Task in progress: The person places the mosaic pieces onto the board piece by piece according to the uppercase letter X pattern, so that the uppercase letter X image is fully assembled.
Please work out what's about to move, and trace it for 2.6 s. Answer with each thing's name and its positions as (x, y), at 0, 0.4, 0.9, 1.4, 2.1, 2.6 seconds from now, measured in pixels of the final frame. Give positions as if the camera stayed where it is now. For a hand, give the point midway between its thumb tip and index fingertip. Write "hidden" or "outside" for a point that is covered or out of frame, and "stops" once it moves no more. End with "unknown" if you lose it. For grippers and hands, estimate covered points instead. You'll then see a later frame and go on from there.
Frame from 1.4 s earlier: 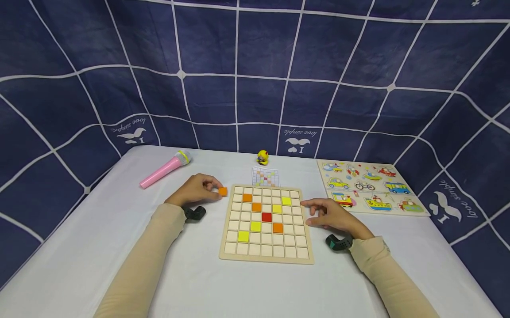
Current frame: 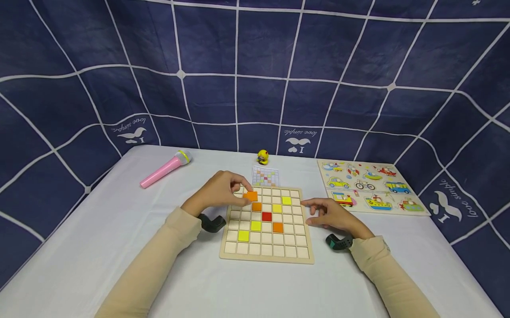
orange square mosaic tile: (252, 196) (265, 203) (281, 217) (290, 230) (289, 238) hidden
left hand: (247, 199) (260, 206) (277, 221) (286, 234) (285, 243) unknown

